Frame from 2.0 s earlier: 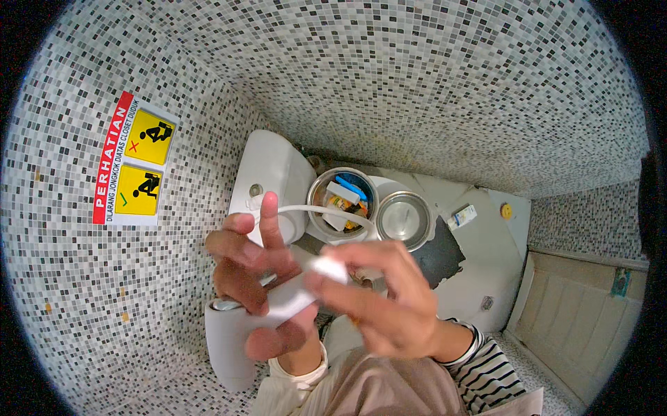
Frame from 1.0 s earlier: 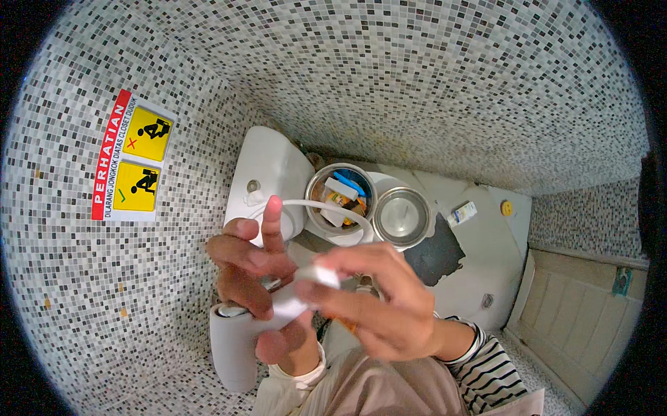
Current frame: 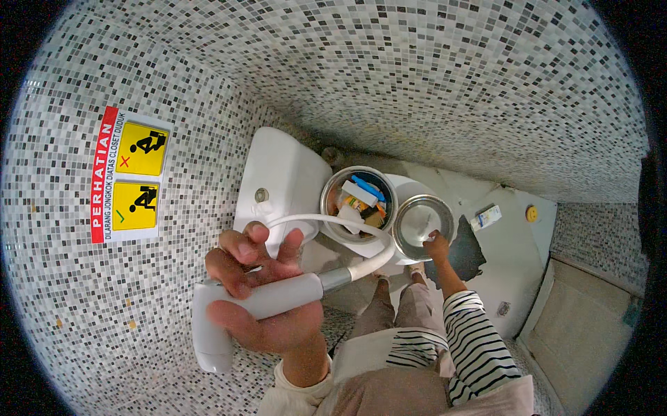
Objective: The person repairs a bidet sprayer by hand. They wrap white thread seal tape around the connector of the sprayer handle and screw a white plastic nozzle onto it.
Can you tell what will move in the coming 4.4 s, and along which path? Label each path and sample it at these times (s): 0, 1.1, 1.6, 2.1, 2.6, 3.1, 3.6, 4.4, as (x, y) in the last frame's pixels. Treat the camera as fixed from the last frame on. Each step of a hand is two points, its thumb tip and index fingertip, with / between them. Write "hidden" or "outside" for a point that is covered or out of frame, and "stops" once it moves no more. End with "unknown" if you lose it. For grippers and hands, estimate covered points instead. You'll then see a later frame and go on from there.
white bidet sprayer with hose: (253, 303) (274, 231) (317, 239) (314, 250) (284, 298) (236, 364) stops
small white sponge cube: (426, 237) (418, 212) (426, 232) (443, 179) (458, 176) (345, 323) (325, 345) (336, 338)
left hand: (202, 320)/(244, 267) (220, 233)/(264, 197) (281, 232)/(306, 231) (276, 245)/(303, 240) (237, 298)/(274, 270) (193, 366)/(235, 343) (181, 353)/(225, 348) (199, 368)/(236, 335)
right hand: (426, 243)/(431, 233) (414, 217)/(416, 206) (420, 237)/(428, 223) (444, 182)/(444, 170) (457, 178)/(460, 164) (359, 337)/(349, 311) (338, 349)/(322, 336) (353, 344)/(334, 329)

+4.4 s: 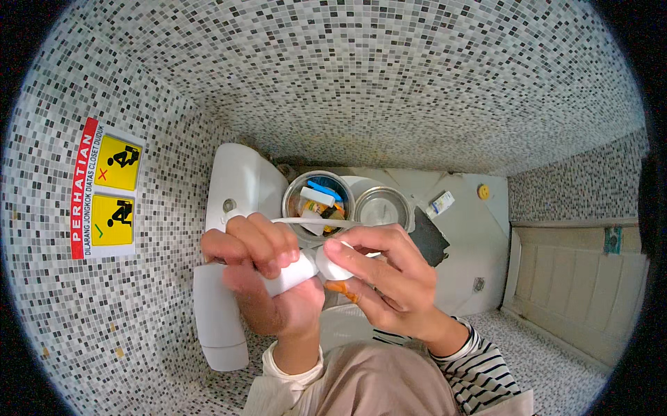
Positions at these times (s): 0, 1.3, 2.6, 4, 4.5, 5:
white bidet sprayer with hose: (252, 282) (252, 278) (245, 296) (254, 300) (254, 292) (256, 282)
small white sponge cube: (333, 263) (326, 253) (320, 264) (321, 276) (319, 273) (317, 270)
left hand: (222, 278)/(248, 264) (220, 268)/(250, 260) (224, 306)/(238, 279) (242, 325)/(251, 279) (225, 347)/(254, 271) (232, 345)/(268, 255)
right hand: (349, 275)/(332, 244) (335, 276)/(321, 245) (334, 286)/(317, 249) (330, 298)/(317, 266) (332, 291)/(316, 262) (327, 287)/(313, 255)

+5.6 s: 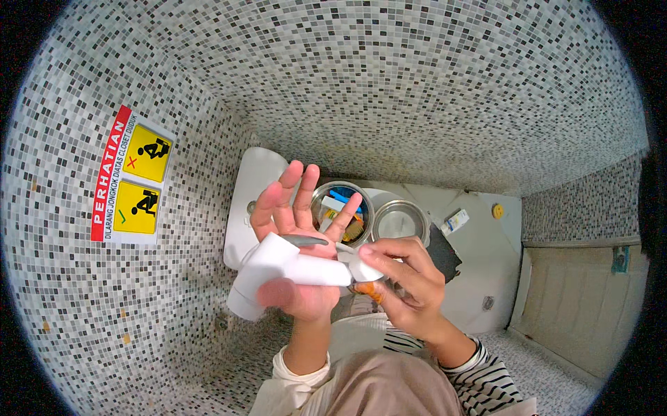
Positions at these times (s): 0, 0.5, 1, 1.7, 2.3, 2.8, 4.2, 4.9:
white bidet sprayer with hose: (292, 267) (304, 271) (297, 279) (294, 269) (289, 227) (304, 203) (307, 222) (306, 229)
small white sponge cube: (365, 265) (331, 276) (357, 279) (389, 236) (406, 239) hidden (324, 220) (325, 234)
left hand: (254, 302)/(276, 181) (268, 301)/(283, 180) (262, 302)/(278, 190) (253, 331)/(261, 217) (244, 279)/(258, 185) (261, 241)/(284, 174) (294, 262)/(307, 202) (300, 273)/(308, 208)
right hand: (370, 284)/(360, 255) (347, 292)/(333, 268) (364, 296)/(353, 269) (385, 245)/(390, 219) (406, 245)/(408, 237) (412, 247)/(412, 233) (344, 232)/(335, 197) (346, 247)/(336, 214)

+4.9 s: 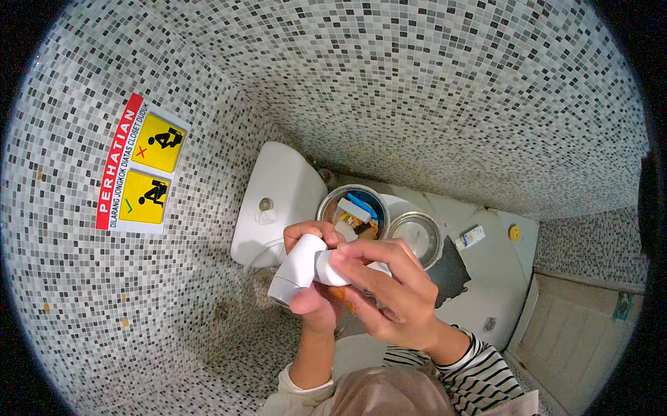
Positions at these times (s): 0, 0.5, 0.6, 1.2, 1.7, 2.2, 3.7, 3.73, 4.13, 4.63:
white bidet sprayer with hose: (312, 259) (314, 262) (318, 268) (316, 262) (328, 265) (327, 264) (321, 257) (323, 259) (315, 253) (309, 251)
small white sponge cube: (331, 268) (334, 277) (341, 253) (335, 277) (373, 222) (357, 250) (346, 248) (348, 241) (339, 257) (333, 254)
left hand: (297, 313)/(318, 231) (313, 314)/(316, 236) (313, 313)/(315, 235) (320, 307)/(320, 236) (296, 316)/(329, 235) (299, 310)/(321, 232) (321, 297)/(317, 232) (321, 297)/(315, 232) (318, 292)/(318, 229) (312, 288)/(311, 228)
right hand: (352, 282)/(345, 251) (354, 285)/(344, 255) (355, 281)/(347, 252) (358, 286)/(345, 258) (382, 244)/(383, 203) (359, 274)/(367, 232) (352, 268)/(355, 231) (352, 264)/(355, 228) (353, 270)/(351, 234) (344, 266)/(344, 230)

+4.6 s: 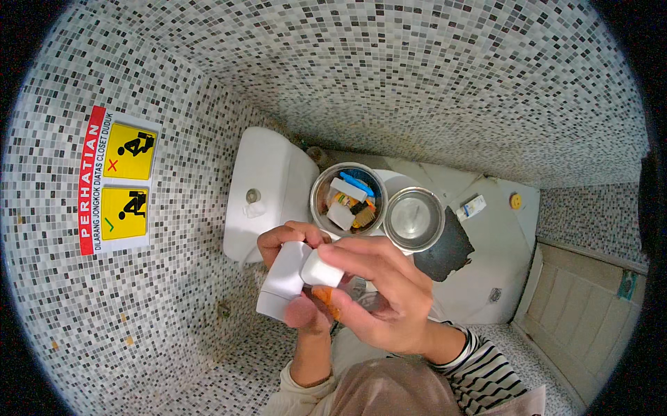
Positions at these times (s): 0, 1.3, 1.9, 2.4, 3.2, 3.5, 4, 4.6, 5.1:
white bidet sprayer with hose: (294, 266) (309, 226) (309, 225) (309, 244) (270, 294) (266, 290) (273, 280) (290, 279) (283, 281)
small white sponge cube: (322, 269) (420, 222) (422, 209) (424, 197) (297, 324) (295, 301) (297, 276) (326, 234) (313, 270)
left hand: (298, 319)/(295, 233) (237, 259)/(301, 192) (240, 250)/(298, 190) (244, 301)/(300, 207) (260, 386)/(276, 233) (260, 375)/(269, 235) (257, 365)/(271, 227) (235, 347)/(269, 224) (204, 335)/(266, 231)
right hand: (337, 280)/(332, 242) (418, 228)/(419, 219) (415, 238)/(420, 222) (420, 202)/(427, 194) (326, 337)/(305, 321) (320, 327)/(308, 301) (322, 307)/(310, 273) (337, 256)/(338, 212) (330, 290)/(325, 253)

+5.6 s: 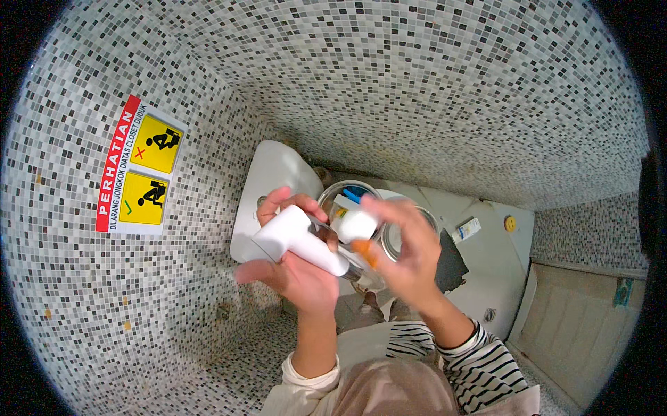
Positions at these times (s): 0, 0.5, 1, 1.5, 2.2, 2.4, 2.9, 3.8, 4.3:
white bidet sprayer with hose: (302, 242) (275, 219) (278, 229) (288, 235) (340, 188) (316, 194) (299, 199) (308, 183) (307, 180)
small white sponge cube: (356, 226) (426, 208) (368, 238) (377, 241) (388, 244) (394, 248) (406, 242) (414, 238) (413, 243)
left hand: (230, 283)/(289, 193) (189, 245)/(261, 174) (184, 258)/(257, 167) (309, 279)/(311, 175) (345, 208)/(367, 204) (338, 187)/(353, 195) (286, 241)/(297, 161) (294, 160)/(304, 174) (292, 166)/(300, 174)
right hand: (361, 243)/(367, 202) (425, 214)/(422, 205) (359, 287)/(358, 253) (369, 293)/(364, 276) (392, 232)/(378, 242) (386, 269)/(383, 246) (386, 263)/(379, 248) (411, 242)/(415, 233) (411, 252)/(413, 237)

